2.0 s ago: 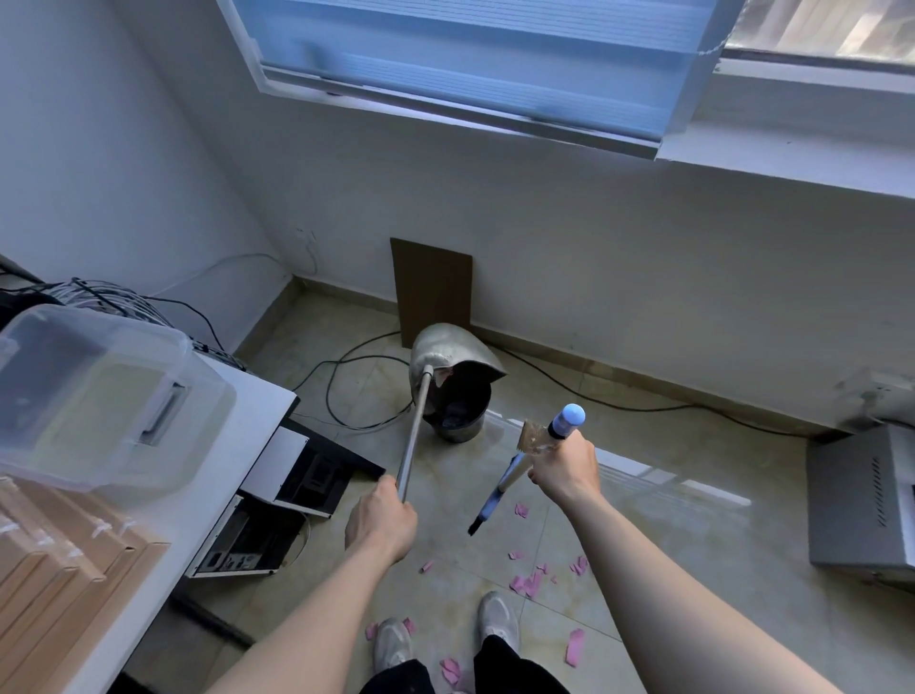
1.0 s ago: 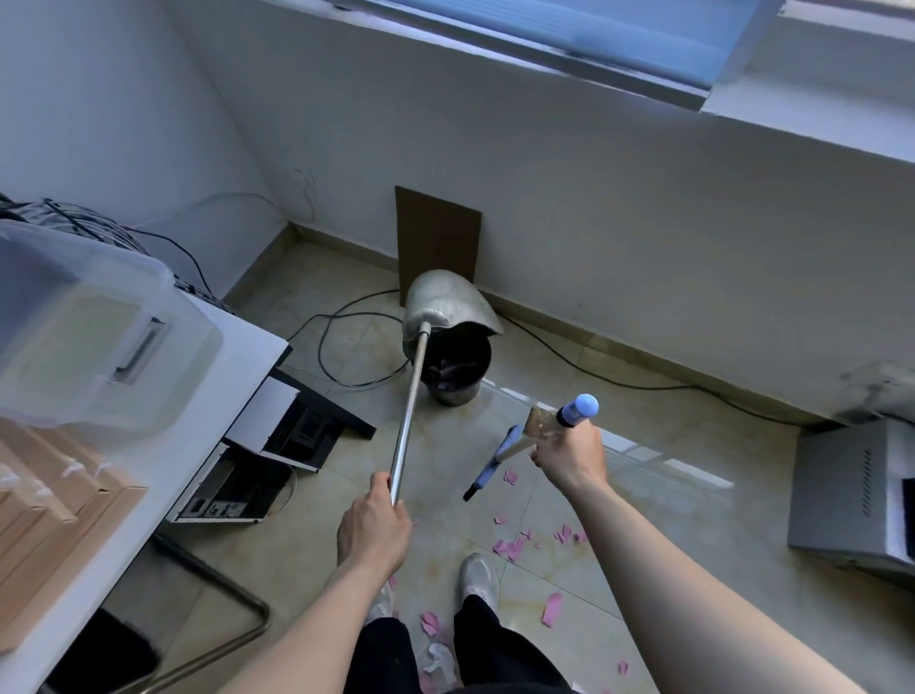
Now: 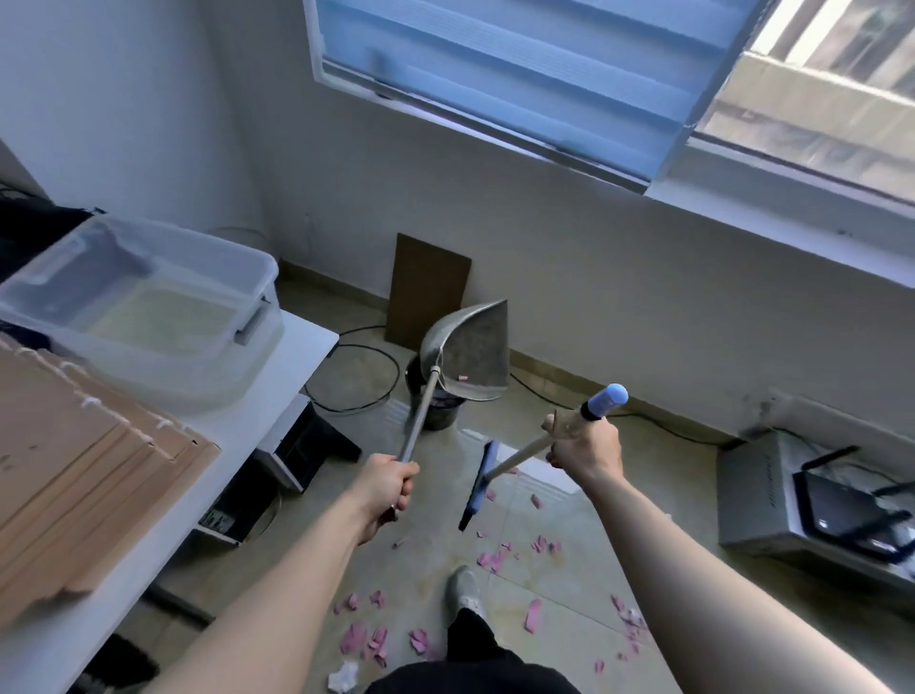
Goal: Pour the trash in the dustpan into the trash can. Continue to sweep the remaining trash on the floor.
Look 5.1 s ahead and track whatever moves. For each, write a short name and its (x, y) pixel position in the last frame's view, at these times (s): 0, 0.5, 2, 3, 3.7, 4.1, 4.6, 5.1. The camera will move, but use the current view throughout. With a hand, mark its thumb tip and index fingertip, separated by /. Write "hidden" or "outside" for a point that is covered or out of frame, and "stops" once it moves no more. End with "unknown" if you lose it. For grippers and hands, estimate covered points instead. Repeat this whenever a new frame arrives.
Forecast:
long-handled metal dustpan: (465, 352) (490, 471) outside outside outside outside outside outside
broom with blue head and grip: (520, 456) (542, 596) outside outside outside outside outside outside
left hand: (413, 471)/(408, 475) (417, 596)/(406, 601) outside outside outside outside outside outside
right hand: (557, 424)/(554, 439) (592, 583)/(589, 599) outside outside outside outside outside outside

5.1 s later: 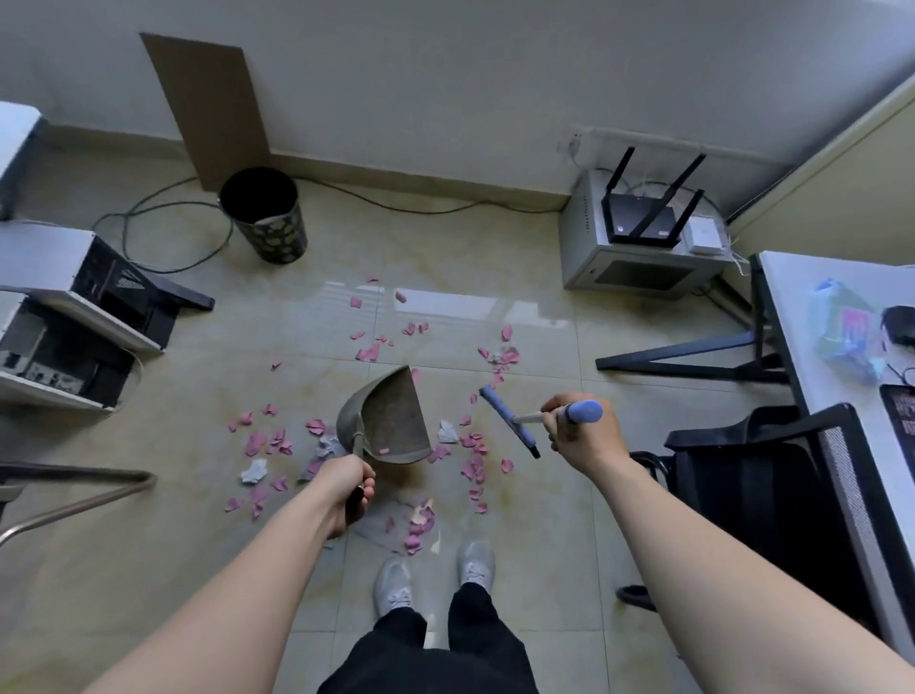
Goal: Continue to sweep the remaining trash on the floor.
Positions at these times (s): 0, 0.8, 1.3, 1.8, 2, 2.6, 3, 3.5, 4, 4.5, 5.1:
long-handled metal dustpan: (385, 419) (427, 339) (428, 335) (412, 368) (392, 387) (331, 411) (355, 451) (401, 465) (412, 463) (411, 509) (325, 693)
broom with blue head and grip: (535, 418) (569, 301) (546, 315) (513, 389) (501, 403) (453, 405) (481, 496) (536, 500) (540, 436) (528, 524) (429, 679)
pile of pink scraps and white tissue: (465, 465) (465, 465) (465, 465) (465, 451) (457, 459) (424, 473) (434, 509) (457, 532) (457, 532) (457, 532) (412, 614)
left hand: (366, 480)/(369, 476) (418, 413)/(419, 407) (433, 402)/(437, 397) (417, 430)/(421, 423) (396, 451)/(401, 443) (331, 486)/(334, 480) (344, 521)/(350, 512) (377, 545)/(383, 539) (384, 550)/(389, 547) (381, 592)/(387, 588) outside
right hand: (554, 421)/(550, 434) (582, 319)/(571, 318) (559, 336)/(547, 331) (539, 414)/(522, 413) (524, 424)/(510, 426) (478, 433)/(454, 429) (509, 531)/(487, 528) (563, 523)/(555, 522) (552, 456)/(543, 452) (538, 554)/(532, 548) outside

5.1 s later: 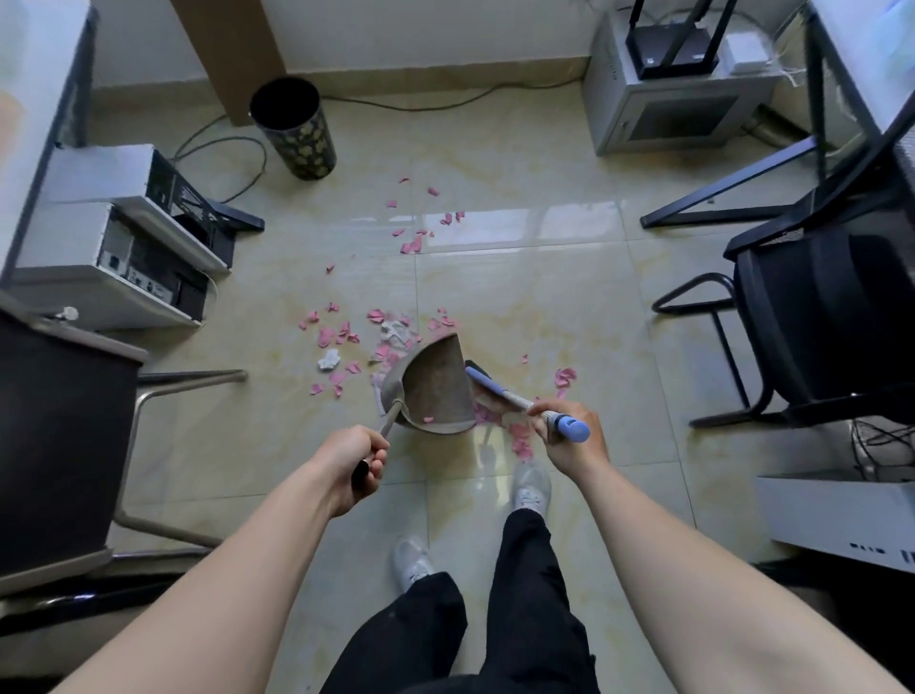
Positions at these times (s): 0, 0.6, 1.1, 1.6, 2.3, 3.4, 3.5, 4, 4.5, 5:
long-handled metal dustpan: (432, 388) (402, 484) (422, 508) (448, 480) (427, 503) (391, 527) (388, 528) (361, 546) (329, 558) (309, 555)
broom with blue head and grip: (519, 402) (542, 440) (591, 433) (608, 386) (585, 473) (525, 512) (514, 517) (448, 546) (400, 570) (421, 548)
pile of pink scraps and white tissue: (493, 418) (480, 432) (480, 432) (480, 432) (480, 432) (463, 457) (461, 464) (420, 481) (350, 555) (309, 571)
left hand: (385, 451)/(383, 447) (350, 527)/(348, 525) (371, 544)/(379, 547) (397, 528)/(402, 527) (382, 553)/(386, 551) (307, 544)/(306, 541) (302, 540)/(306, 533) (299, 524)/(309, 516) (275, 525)/(293, 517) (257, 526)/(275, 520)
right hand: (543, 428)/(529, 422) (567, 458)/(559, 457) (618, 447)/(612, 448) (633, 409)/(624, 407) (609, 489)/(609, 505) (550, 532)/(558, 551) (541, 544)/(548, 558) (471, 562)/(484, 578) (434, 567)/(434, 578) (445, 545)/(440, 567)

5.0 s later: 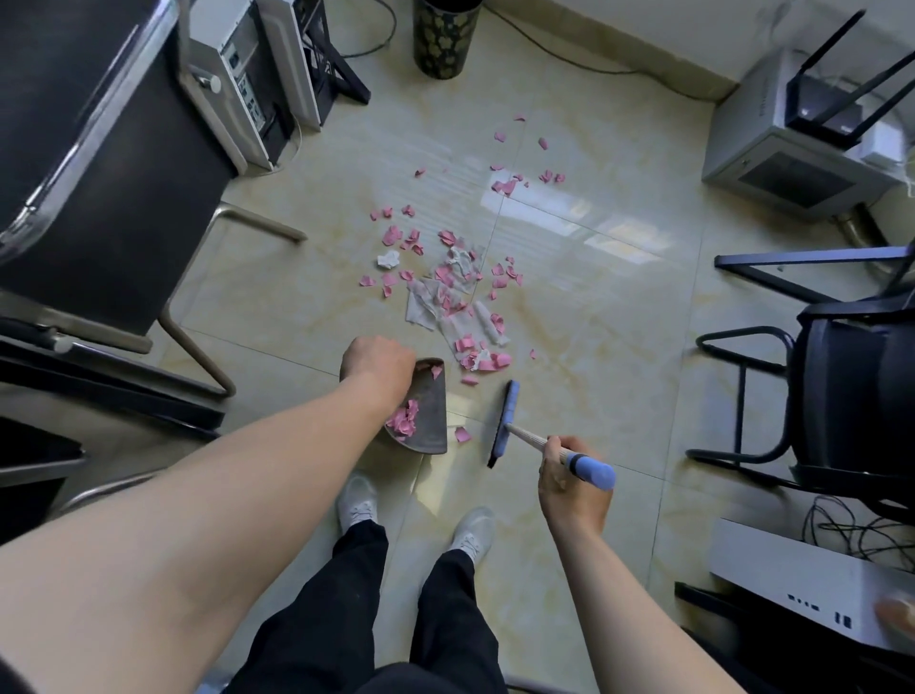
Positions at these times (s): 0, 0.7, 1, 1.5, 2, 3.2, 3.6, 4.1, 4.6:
long-handled metal dustpan: (417, 408) (406, 410) (410, 407) (408, 404) (413, 407) (490, 352) (501, 356) (494, 356) (485, 365)
broom with blue head and grip: (532, 439) (476, 436) (500, 442) (468, 464) (484, 468) (597, 360) (571, 375) (580, 355) (555, 392)
pile of pink scraps and white tissue: (403, 419) (403, 419) (403, 419) (403, 419) (403, 419) (403, 419) (488, 361) (481, 360) (485, 372)
left hand: (385, 361)/(391, 364) (385, 375)/(388, 374) (378, 367)/(384, 370) (374, 366)/(381, 371) (376, 368)/(381, 373) (447, 317)/(447, 319) (458, 313)/(457, 311) (441, 325)/(439, 322) (435, 335)/(432, 332)
right hand: (558, 444)/(548, 461) (521, 439)/(508, 436) (531, 451)/(524, 469) (503, 469)/(499, 480) (516, 475)/(506, 491) (612, 372)/(615, 384) (601, 383)/(594, 394) (602, 360)/(592, 372) (595, 388)/(583, 402)

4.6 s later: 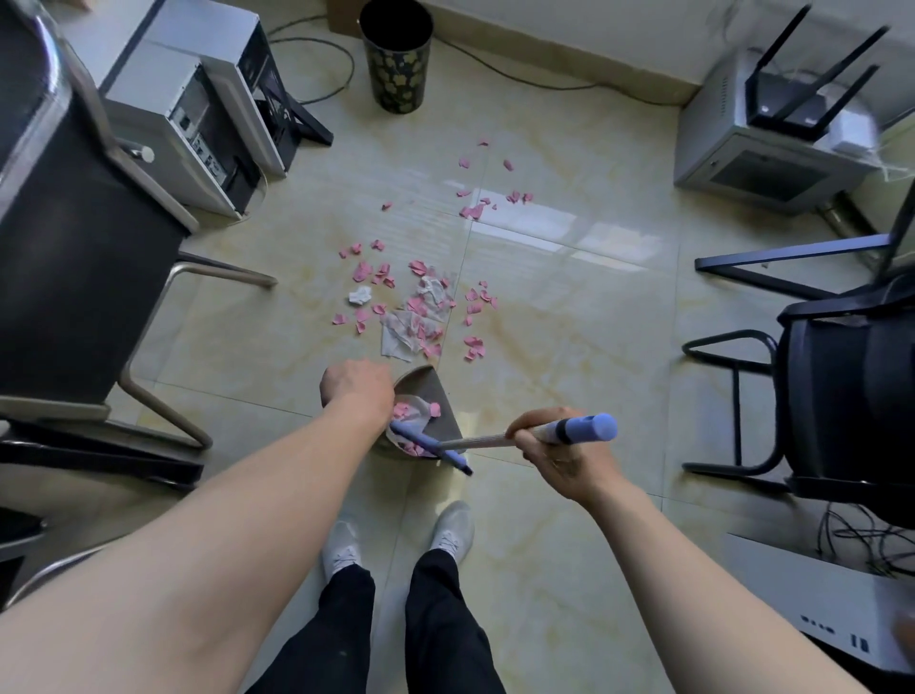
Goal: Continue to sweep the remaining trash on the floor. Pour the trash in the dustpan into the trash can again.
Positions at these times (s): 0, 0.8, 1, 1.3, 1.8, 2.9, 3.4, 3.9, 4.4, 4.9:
long-handled metal dustpan: (420, 414) (415, 425) (414, 430) (400, 431) (332, 374) outside outside outside outside outside
broom with blue head and grip: (483, 442) (485, 455) (489, 453) (484, 450) (440, 358) outside outside outside outside outside
pile of pink scraps and white tissue: (412, 425) (406, 437) (408, 435) (393, 436) (321, 381) outside outside outside outside outside
left hand: (362, 389)/(365, 384) (371, 415)/(365, 414) (363, 447)/(346, 458) (350, 458)/(355, 469) (300, 419)/(308, 423) outside outside outside outside outside
right hand: (523, 434)/(514, 450) (522, 456)/(510, 464) (529, 455)/(520, 466) (529, 455)/(517, 465) (508, 314)/(508, 348) outside outside outside outside outside

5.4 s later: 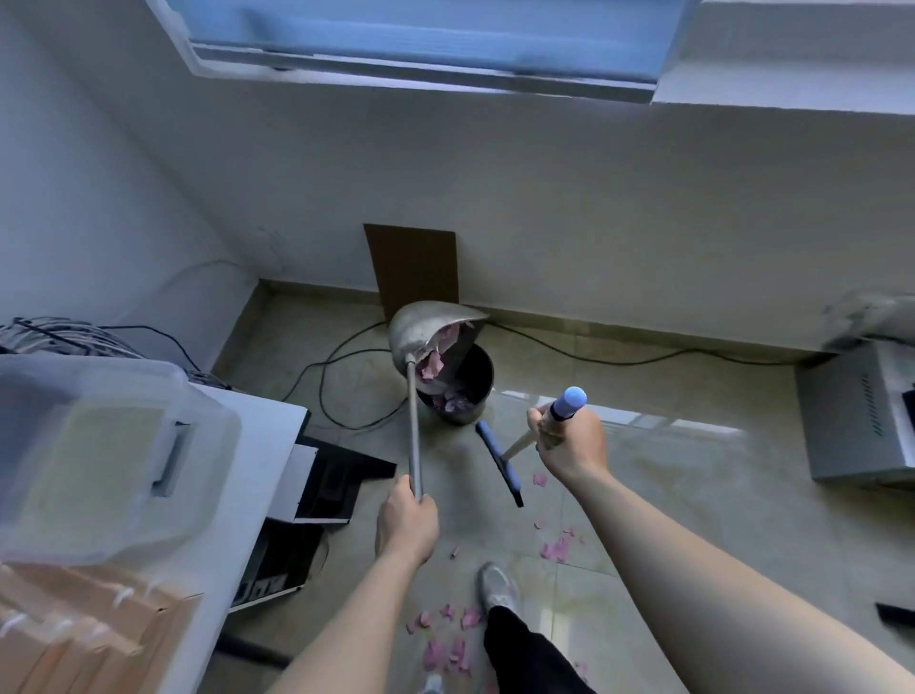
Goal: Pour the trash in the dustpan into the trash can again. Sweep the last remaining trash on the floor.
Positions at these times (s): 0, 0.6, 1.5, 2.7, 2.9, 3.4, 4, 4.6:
long-handled metal dustpan: (429, 336) (419, 353) (410, 365) outside outside outside outside outside
broom with blue head and grip: (520, 445) (516, 460) (515, 495) outside outside outside outside outside
pile of pink scraps and white tissue: (436, 355) (434, 387) (431, 437) hidden hidden hidden hidden hidden
left hand: (421, 497)/(425, 497) (410, 539)/(412, 529) (390, 563)/(393, 570) outside outside outside outside outside
right hand: (545, 417)/(558, 437) (540, 421)/(547, 449) (534, 445)/(544, 471) outside outside outside outside outside

